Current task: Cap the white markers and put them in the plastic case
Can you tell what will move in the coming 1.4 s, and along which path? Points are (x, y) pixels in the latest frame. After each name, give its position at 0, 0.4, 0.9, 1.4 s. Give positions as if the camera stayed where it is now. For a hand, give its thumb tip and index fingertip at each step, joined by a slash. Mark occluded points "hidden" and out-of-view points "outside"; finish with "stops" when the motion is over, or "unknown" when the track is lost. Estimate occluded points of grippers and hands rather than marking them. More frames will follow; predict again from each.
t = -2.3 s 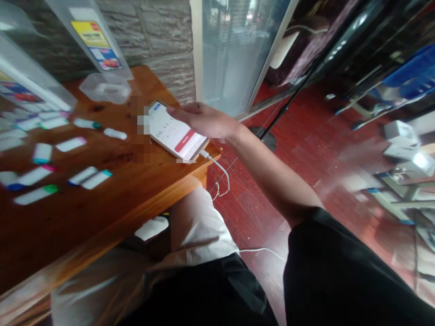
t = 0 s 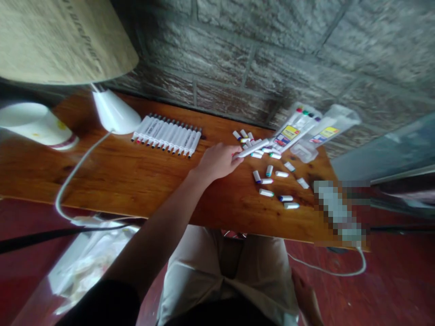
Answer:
white marker: (251, 149) (263, 144) (278, 135) (282, 135)
left hand: (243, 158)/(242, 155) (255, 157)/(252, 154) (265, 146)/(264, 140) (264, 151)/(263, 145)
right hand: (273, 259)/(270, 263) (272, 258)/(278, 267) (284, 130)/(275, 125) (269, 142)/(266, 134)

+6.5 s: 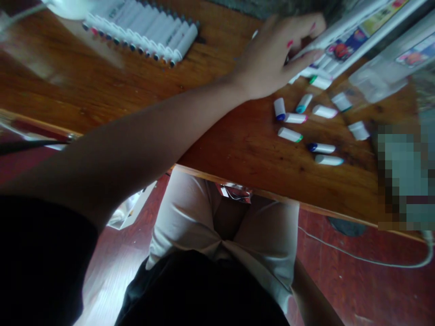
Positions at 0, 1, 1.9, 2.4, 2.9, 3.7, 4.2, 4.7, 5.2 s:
white marker: (333, 34) outside outside outside outside outside outside outside outside
white marker cap with green end: hidden hidden (295, 29) (304, 3) (298, 10) (297, 8) (309, 6) (302, 28) (305, 22)
left hand: (328, 50)/(312, 50) (320, 27)/(323, 20) (310, 34)/(316, 22) (310, 3)/outside (311, 13)/(304, 10) (302, 17)/(306, 0) (313, 25)/(308, 23) (314, 36)/(301, 33) (320, 32)/(302, 31)

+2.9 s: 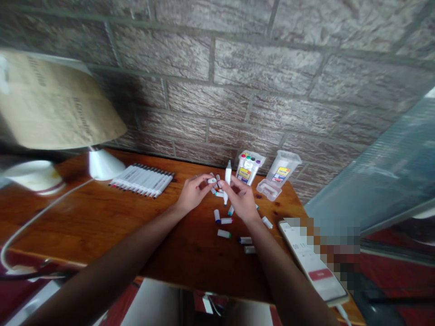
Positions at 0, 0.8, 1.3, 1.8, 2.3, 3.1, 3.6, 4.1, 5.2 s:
white marker: (227, 179) (228, 177) (246, 174) (246, 177) (243, 178) (241, 179) (242, 176) stops
right hand: (221, 183)/(221, 183) (230, 181)/(230, 169) (237, 173)/(236, 183) (237, 172)/(235, 182) (235, 173)/(233, 183) (230, 177)/(229, 177) (234, 174)/(233, 179) (246, 178)/(244, 176) (247, 169)/(240, 173)

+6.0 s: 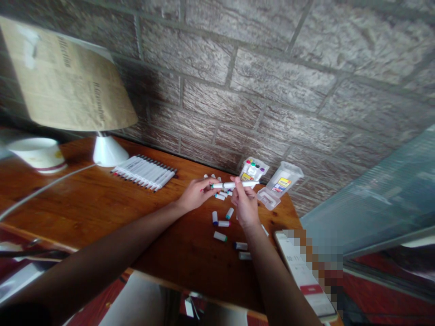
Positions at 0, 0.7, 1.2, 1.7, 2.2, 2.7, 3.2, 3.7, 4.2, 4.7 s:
white marker: (241, 185) (240, 188) (242, 186) (240, 187) (239, 186) (240, 186) (249, 184) (245, 183) stops
white marker cap with green end: (217, 186) (216, 185) (218, 185) (215, 185) (214, 184) (215, 184) (211, 179) (209, 180) hidden hidden
left hand: (220, 190)/(220, 186) (218, 188)/(219, 186) (219, 189)/(223, 181) (217, 188)/(219, 185) (217, 187)/(219, 185) (218, 187)/(220, 184) (214, 181)/(215, 178) (212, 182)/(212, 181) (216, 198)/(220, 197) (219, 199)/(221, 200)
right hand: (237, 178)/(230, 180) (230, 182)/(230, 183) (232, 181)/(232, 183) (230, 182)/(228, 184) (230, 181)/(227, 185) (229, 184)/(230, 182) (239, 179)/(238, 190) (233, 184)/(232, 185) stops

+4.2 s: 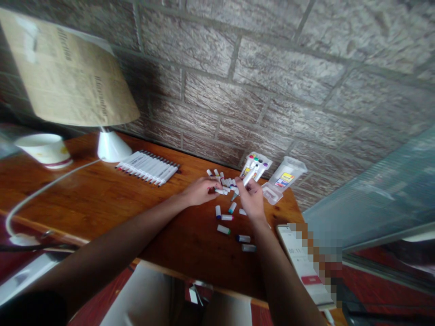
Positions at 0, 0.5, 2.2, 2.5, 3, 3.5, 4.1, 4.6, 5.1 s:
white marker: (248, 177) (248, 178) hidden (288, 181) (269, 191) (255, 191) (236, 192) (251, 181) (244, 185)
left hand: (219, 193)/(223, 192) (222, 193)/(224, 195) (217, 183)/(219, 185) (218, 185)/(220, 185) (219, 184)/(221, 185) (223, 186)/(223, 186) (228, 197)/(229, 192) (226, 194)/(226, 190) (226, 193)/(227, 187)

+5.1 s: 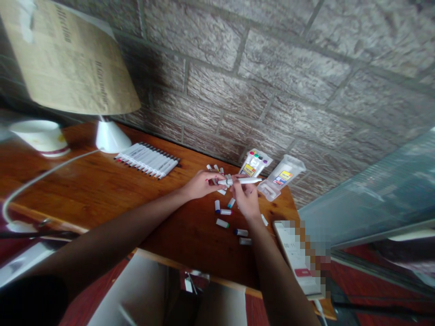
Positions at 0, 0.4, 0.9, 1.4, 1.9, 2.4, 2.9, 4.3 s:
white marker: (244, 181) (242, 181) (249, 179) (247, 169) (251, 172) (254, 173) (248, 169) (225, 170)
white marker cap: (222, 182) (222, 181) (227, 181) (229, 187) (232, 192) (231, 187) hidden hidden
left hand: (225, 188)/(227, 183) (225, 185)/(224, 182) (227, 187)/(227, 180) (228, 191)/(229, 185) (230, 203)/(227, 201) (229, 194)/(228, 194) (230, 187)/(230, 188) (225, 169)/(224, 175)
right hand: (232, 176)/(232, 177) (228, 178)/(228, 179) (231, 177)/(230, 182) (237, 174)/(236, 184) (244, 172)/(233, 177) (244, 172)/(232, 173) (228, 177)/(223, 174) (230, 176)/(223, 176)

